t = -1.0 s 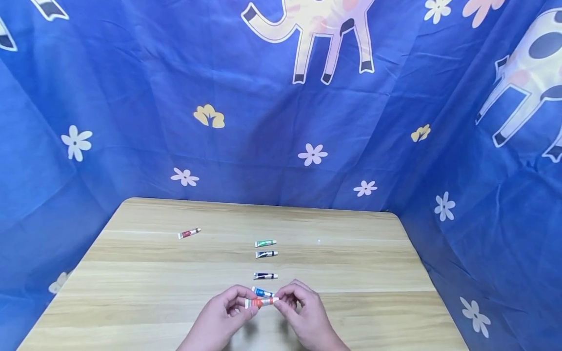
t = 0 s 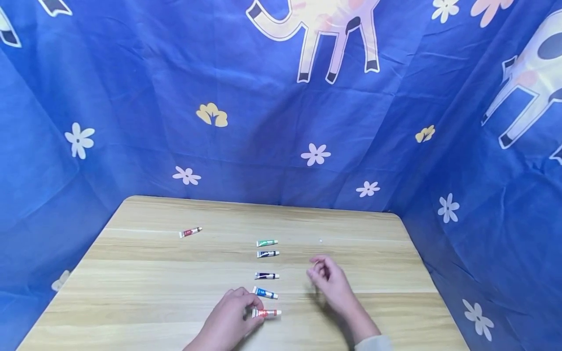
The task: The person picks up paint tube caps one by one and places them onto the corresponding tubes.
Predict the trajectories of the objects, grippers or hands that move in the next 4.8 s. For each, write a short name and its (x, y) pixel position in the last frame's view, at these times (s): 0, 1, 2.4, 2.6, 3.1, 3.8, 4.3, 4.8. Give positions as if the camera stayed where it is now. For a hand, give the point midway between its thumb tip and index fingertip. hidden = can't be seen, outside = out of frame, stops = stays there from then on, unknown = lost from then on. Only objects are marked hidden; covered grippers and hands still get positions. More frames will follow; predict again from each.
dark red paint tube: (191, 232) (191, 232) (191, 233) (192, 234) (205, 242) (263, 298) (262, 302) (263, 305)
small white tube cap: (321, 241) hidden (314, 284) (311, 297) (314, 294) (287, 298) (278, 299) (278, 303)
left hand: (248, 319) (242, 328) (171, 236) (174, 235) (187, 246) (242, 300) (244, 306) (246, 308)
right hand: (294, 268) (306, 244) (299, 285) (295, 298) (295, 294) (270, 299) (261, 301) (261, 305)

